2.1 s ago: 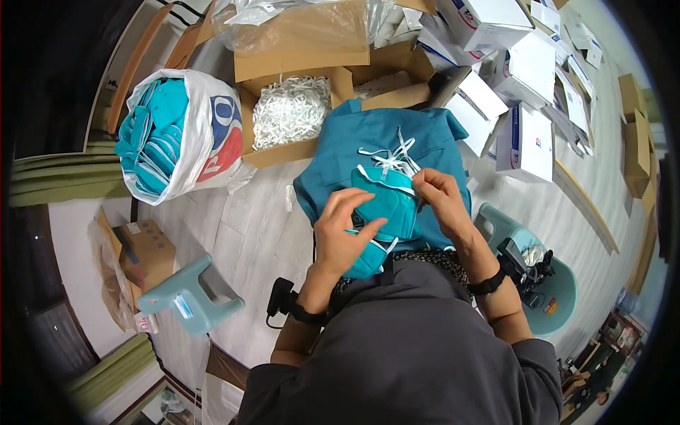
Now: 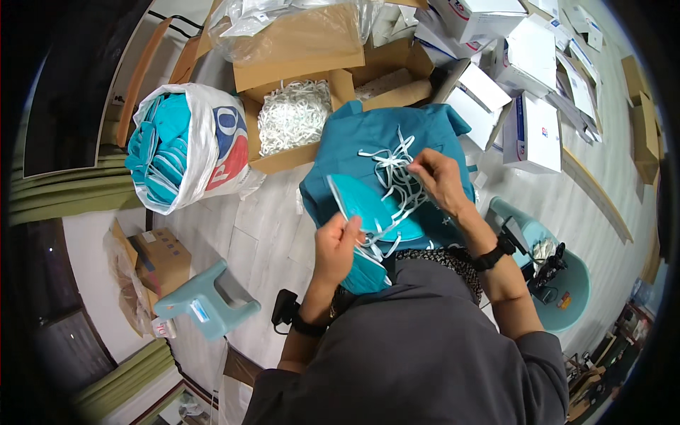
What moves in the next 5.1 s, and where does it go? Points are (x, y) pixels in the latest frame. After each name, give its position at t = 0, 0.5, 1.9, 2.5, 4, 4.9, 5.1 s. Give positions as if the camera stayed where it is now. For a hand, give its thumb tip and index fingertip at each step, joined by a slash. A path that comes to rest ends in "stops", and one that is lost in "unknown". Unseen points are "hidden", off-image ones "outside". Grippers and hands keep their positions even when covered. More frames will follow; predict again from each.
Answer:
stack of teal face masks: (364, 273) (368, 263) (356, 262) (349, 261) (321, 237) (386, 250) (386, 252)
teal face mask: (361, 206) (332, 197) (366, 184) (336, 185) (324, 232) hidden hidden
teal face mask: (405, 227) (405, 227) (405, 227) (405, 227) (383, 216) (354, 164) (355, 171)
left hand: (364, 219)/(368, 229) (353, 208)/(352, 204) (359, 204)/(347, 216) (337, 205)/(332, 218) (287, 187)/(303, 202) (368, 191)/(366, 189) (370, 198)/(365, 191)
right hand: (410, 169)/(415, 169) (373, 213)/(374, 200) (381, 177)/(385, 165) (391, 182)/(395, 176) (390, 231)/(398, 214) (382, 207)/(384, 197) (388, 199)/(390, 189)

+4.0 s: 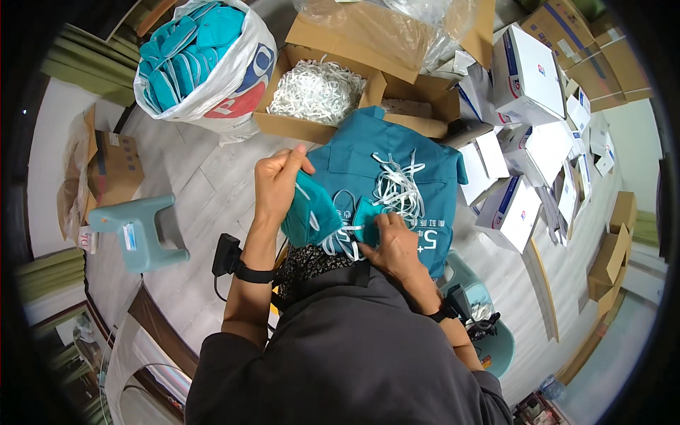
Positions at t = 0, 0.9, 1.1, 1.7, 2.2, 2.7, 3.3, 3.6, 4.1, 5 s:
stack of teal face masks: (310, 212) (368, 250) (364, 253) (365, 264) (345, 261) (356, 258) (320, 259) (340, 261) (351, 252) (347, 261)
teal face mask: (368, 220) (376, 161) (373, 167) (378, 183) (362, 179) (355, 177) (360, 194) (397, 170) (373, 166) (348, 175)
left hand: (303, 149)/(308, 171) (376, 191)/(373, 188) (371, 197)/(367, 190) (385, 208)/(376, 209) (359, 198)/(363, 204) (360, 198)/(361, 199) (346, 191)/(345, 213) (362, 203)/(362, 209) (363, 198)/(365, 197) (349, 201)/(347, 205)
right hand: (366, 236)/(381, 225) (378, 210)/(383, 203) (387, 206)/(394, 198) (382, 198)/(385, 201) (406, 191)/(410, 189) (377, 213)/(377, 207) (397, 195)/(399, 175) (401, 179)/(397, 167) (375, 187)/(383, 176) (363, 198)/(372, 202)

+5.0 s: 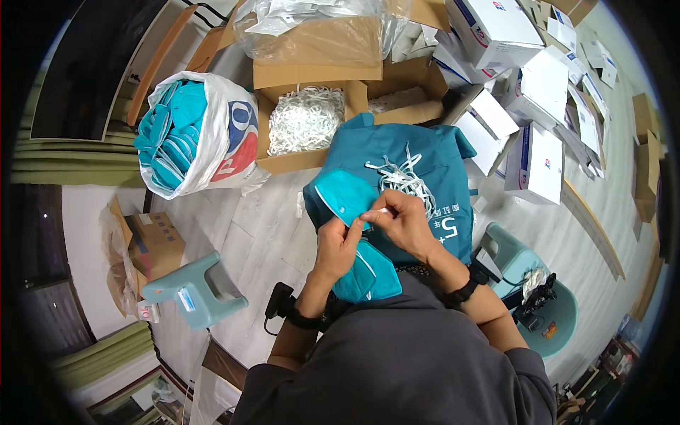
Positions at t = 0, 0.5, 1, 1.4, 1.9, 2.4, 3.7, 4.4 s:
stack of teal face masks: (369, 275) (351, 279) (344, 201) (297, 169) (186, 114) (190, 110) hidden hidden
bunch of white elastic straps: (406, 181) (406, 181) (406, 181) (406, 181) (406, 181) (393, 231) hidden hidden
left hand: (357, 219)/(357, 222) (357, 218)/(363, 218) (313, 184)/(325, 186) (293, 176)/(287, 167) (197, 123)/(184, 118) (203, 122)/(186, 116) (366, 169)/(368, 160) (362, 171)/(367, 163)
right hand: (369, 212)/(380, 212) (377, 191)/(372, 187) (351, 234)/(353, 202) (368, 199)/(367, 184) (439, 174)/(446, 158) (401, 255)/(395, 239) (489, 145)/(489, 145) (481, 147)/(493, 144)

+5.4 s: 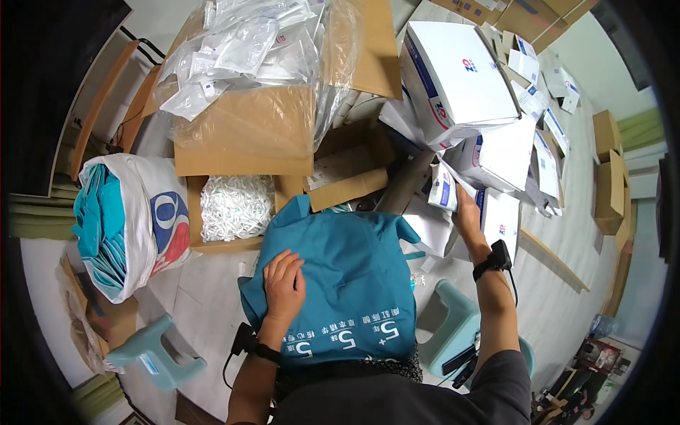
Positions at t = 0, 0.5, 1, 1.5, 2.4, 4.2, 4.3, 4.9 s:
stack of plastic mask packets: (443, 187) (398, 267) (321, 318) (314, 318) (307, 313) (318, 321) (318, 320) (325, 344)
left hand: (298, 271)/(300, 263) (384, 339)/(385, 296) (304, 329)/(313, 293) (329, 315)/(327, 297) (350, 402)/(344, 401) (330, 288)/(317, 288) (331, 288)/(318, 288) (335, 313)/(321, 315)
right hand: (457, 207)/(458, 185) (400, 283)/(397, 271) (378, 310)/(377, 305) (354, 311)/(355, 294) (350, 298)/(360, 301) (350, 294)/(361, 306) (349, 295)/(360, 303) (343, 312)/(345, 315)

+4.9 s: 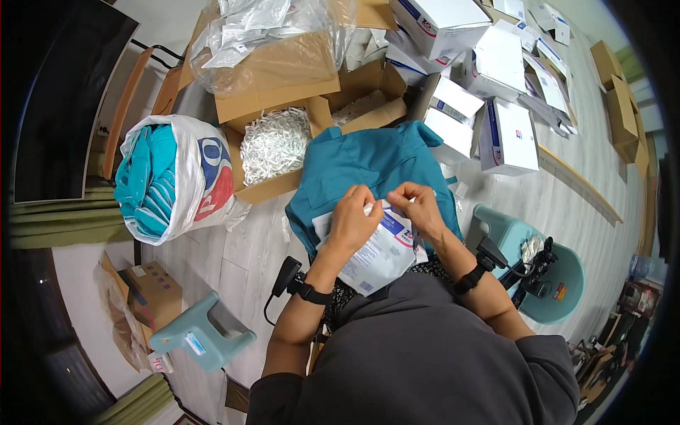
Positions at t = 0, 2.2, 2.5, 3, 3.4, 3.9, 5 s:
stack of plastic mask packets: (374, 250) (362, 230) (356, 221) (377, 216) (391, 203) (424, 197) (472, 183)
left hand: (380, 203)/(367, 205) (360, 213)/(358, 183) (347, 204)/(348, 190) (358, 200)/(368, 206) (347, 185)/(352, 192) (361, 178)/(379, 178) (391, 204)/(402, 187)
right hand: (387, 202)/(389, 208) (373, 176)/(378, 171) (383, 228)/(378, 182) (389, 237)/(381, 218) (436, 205)/(432, 198) (476, 198)/(474, 200) (516, 187)/(507, 192)

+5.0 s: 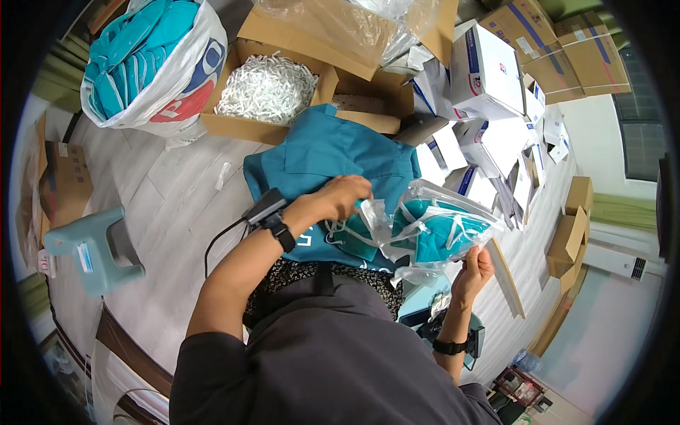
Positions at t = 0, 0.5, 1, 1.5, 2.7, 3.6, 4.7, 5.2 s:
stack of plastic mask packets: (441, 225) (433, 223) (451, 208) (441, 197) hidden hidden hidden hidden
teal face mask with white straps: hidden (400, 192) (350, 226) stops
teal face mask with white straps: (448, 234) (444, 225) (462, 216) (414, 195) (344, 134) (415, 161) (432, 166) (456, 183)
left hand: (354, 205)/(372, 195) (377, 186)/(379, 178) (353, 194)/(360, 189) (390, 193)/(386, 189) (319, 155)/(318, 160) (381, 186)/(378, 190) (405, 208)/(405, 203) (331, 189)/(339, 217)
right hand: (475, 247)/(466, 247) (470, 240)/(460, 243) (485, 240)/(474, 240) (476, 221)/(463, 223) (397, 100)/(370, 104) (432, 180)/(431, 168) (463, 168)/(455, 175) (462, 182)/(455, 188)

